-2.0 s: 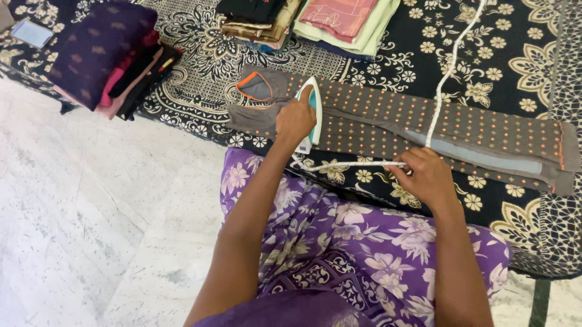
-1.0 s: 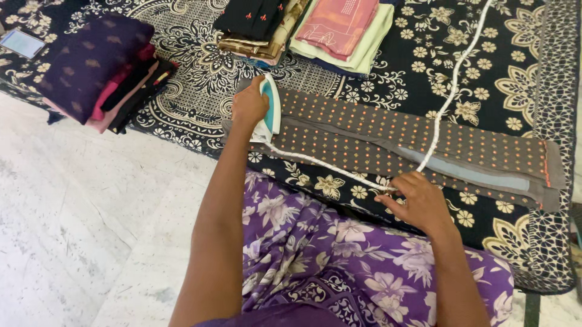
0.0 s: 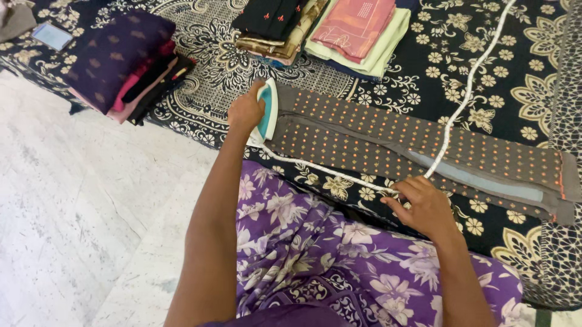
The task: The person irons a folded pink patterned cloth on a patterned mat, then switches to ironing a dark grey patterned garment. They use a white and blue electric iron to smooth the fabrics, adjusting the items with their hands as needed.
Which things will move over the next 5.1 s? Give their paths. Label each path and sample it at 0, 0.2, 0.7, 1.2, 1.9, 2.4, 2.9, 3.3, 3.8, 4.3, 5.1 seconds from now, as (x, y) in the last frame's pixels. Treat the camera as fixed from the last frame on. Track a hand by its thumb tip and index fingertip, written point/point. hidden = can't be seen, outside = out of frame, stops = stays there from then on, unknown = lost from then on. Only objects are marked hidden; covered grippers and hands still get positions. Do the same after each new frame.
white and blue electric iron: (266, 113) (266, 108) (278, 110) (300, 114) (317, 125) (296, 114) (324, 117) (340, 132) (356, 141) (375, 144) (400, 135)
left hand: (263, 101)/(261, 83) (264, 96)/(262, 78) (282, 83)/(278, 68) (299, 108)/(296, 90) (318, 111)/(317, 94) (301, 96)/(298, 78) (326, 105)/(326, 87) (344, 120)/(346, 102) (361, 129)/(363, 111) (379, 133)/(384, 115) (396, 137)/(404, 114)
right hand: (384, 201)/(395, 192) (389, 197)/(402, 184) (416, 194)/(432, 191) (419, 209)/(438, 206) (426, 211)/(447, 211) (429, 209)/(444, 205) (429, 213)/(450, 204) (430, 213)/(451, 202) (424, 224)/(445, 219) (422, 225)/(443, 222) (422, 226)/(440, 223)

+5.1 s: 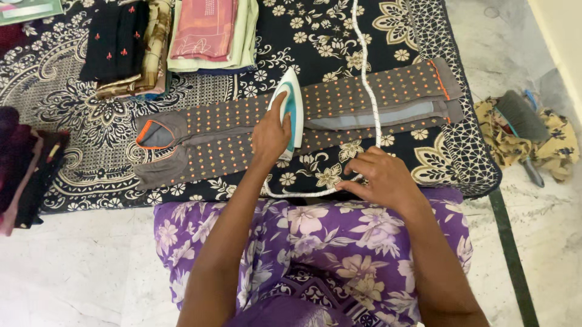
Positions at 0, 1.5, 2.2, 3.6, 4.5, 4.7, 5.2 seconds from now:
white and blue electric iron: (290, 111) (346, 121) (374, 101) (430, 109) (429, 105) (421, 106) (418, 107)
left hand: (288, 115)/(283, 91) (349, 111)/(347, 92) (378, 89)/(378, 69) (439, 101)/(444, 81) (445, 95)/(442, 71) (450, 98)/(442, 76) (434, 99)/(425, 84)
right hand: (339, 186)/(353, 174) (348, 195)/(361, 179) (342, 199)/(357, 187) (368, 168)/(393, 175) (458, 113)/(456, 134) (489, 112)/(486, 129) (438, 117)/(451, 113)

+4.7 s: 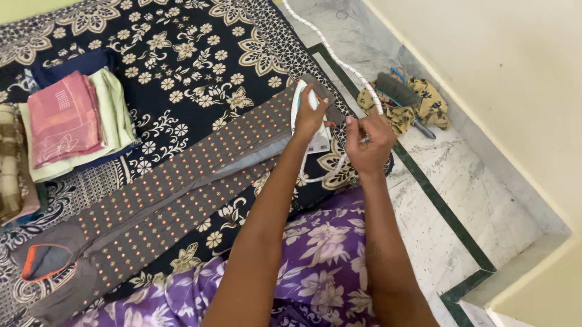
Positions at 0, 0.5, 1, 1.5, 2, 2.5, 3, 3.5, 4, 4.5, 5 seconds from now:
white and blue electric iron: (309, 116) (305, 122) (283, 138) (204, 171) (153, 198) (86, 257) (63, 274) (56, 286) (45, 293) (30, 313) (33, 299)
left hand: (327, 100)/(313, 84) (314, 109)/(303, 95) (133, 249)/(109, 238) (111, 265)/(82, 260) (97, 258)/(75, 253) (50, 299)/(42, 292) (53, 295)/(49, 291) (35, 323)/(27, 321) outside (34, 324)/(21, 324) (26, 325)/(11, 326)
right hand: (350, 116)/(356, 131) (321, 128)/(332, 116) (295, 138)/(291, 109) (216, 174)/(200, 143) (166, 202)/(142, 173) (102, 258)/(67, 234) (74, 272)/(38, 249) (65, 283)/(27, 262) (46, 297)/(19, 266) (31, 312)/outside (28, 303)/(4, 268)

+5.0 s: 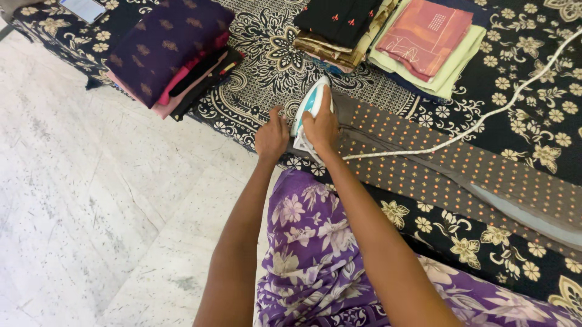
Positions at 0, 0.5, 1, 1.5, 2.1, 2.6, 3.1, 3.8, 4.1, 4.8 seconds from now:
white and blue electric iron: (311, 114) (314, 123) (471, 222) outside outside outside outside outside outside outside
dark grey garment with orange dots: (436, 168) (436, 168) (436, 168) (436, 168) (436, 168) (436, 168) (436, 168) (425, 179) (419, 176) (394, 171)
left hand: (285, 118)/(279, 108) (290, 121)/(284, 117) (289, 120)/(282, 115) (408, 166)/(406, 140) (440, 215)/(442, 181) (568, 259)/(563, 224) outside (562, 203)/(567, 203) (529, 186)/(533, 189) (405, 180)/(400, 172)
right hand: (308, 113)/(330, 85) (316, 126)/(333, 95) (482, 247)/(504, 208) outside outside outside outside outside outside outside

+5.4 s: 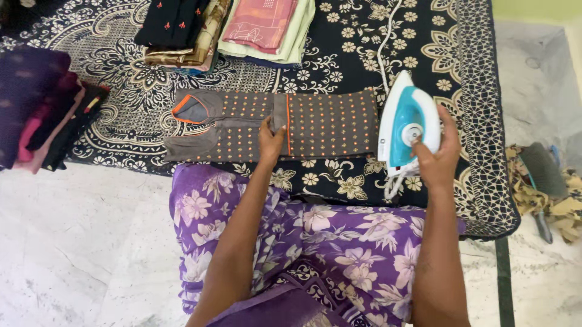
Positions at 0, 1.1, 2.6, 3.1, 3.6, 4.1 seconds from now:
white and blue electric iron: (408, 125) (384, 128) (367, 136) (364, 133) (359, 125) (332, 130)
left hand: (284, 127)/(272, 117) (320, 132)/(312, 107) (303, 138)/(294, 114) (303, 136)/(288, 113) (281, 133)/(272, 112) (279, 141)/(259, 118)
right hand: (418, 144)/(437, 110) (391, 141)/(403, 108) (378, 153)/(380, 114) (372, 147)/(375, 109) (368, 139)/(372, 101) (344, 142)/(344, 104)

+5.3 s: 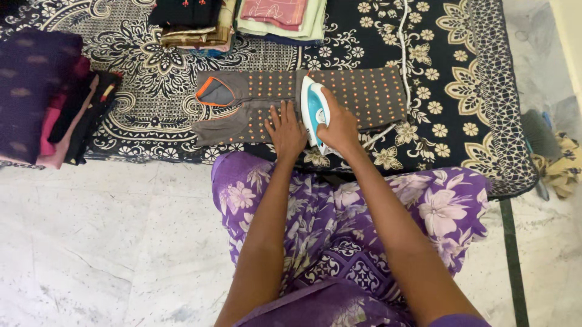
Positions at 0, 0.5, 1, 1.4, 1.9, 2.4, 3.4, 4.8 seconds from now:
white and blue electric iron: (316, 111) (308, 102) (307, 98) (337, 95) (339, 89) (387, 96) (392, 95) (388, 100)
left hand: (300, 124)/(288, 102) (298, 125)/(286, 103) (293, 128)/(291, 100) (297, 133)/(300, 107) (300, 125)/(296, 107) (300, 127)/(296, 109) (387, 159)/(386, 154) (328, 125)/(313, 101)
right hand: (324, 125)/(325, 86) (316, 113)/(316, 75) (313, 103)/(314, 67) (343, 95)/(346, 64) (347, 94)/(349, 62) (395, 104)/(405, 71) (402, 100)/(408, 67) (398, 108)/(404, 76)

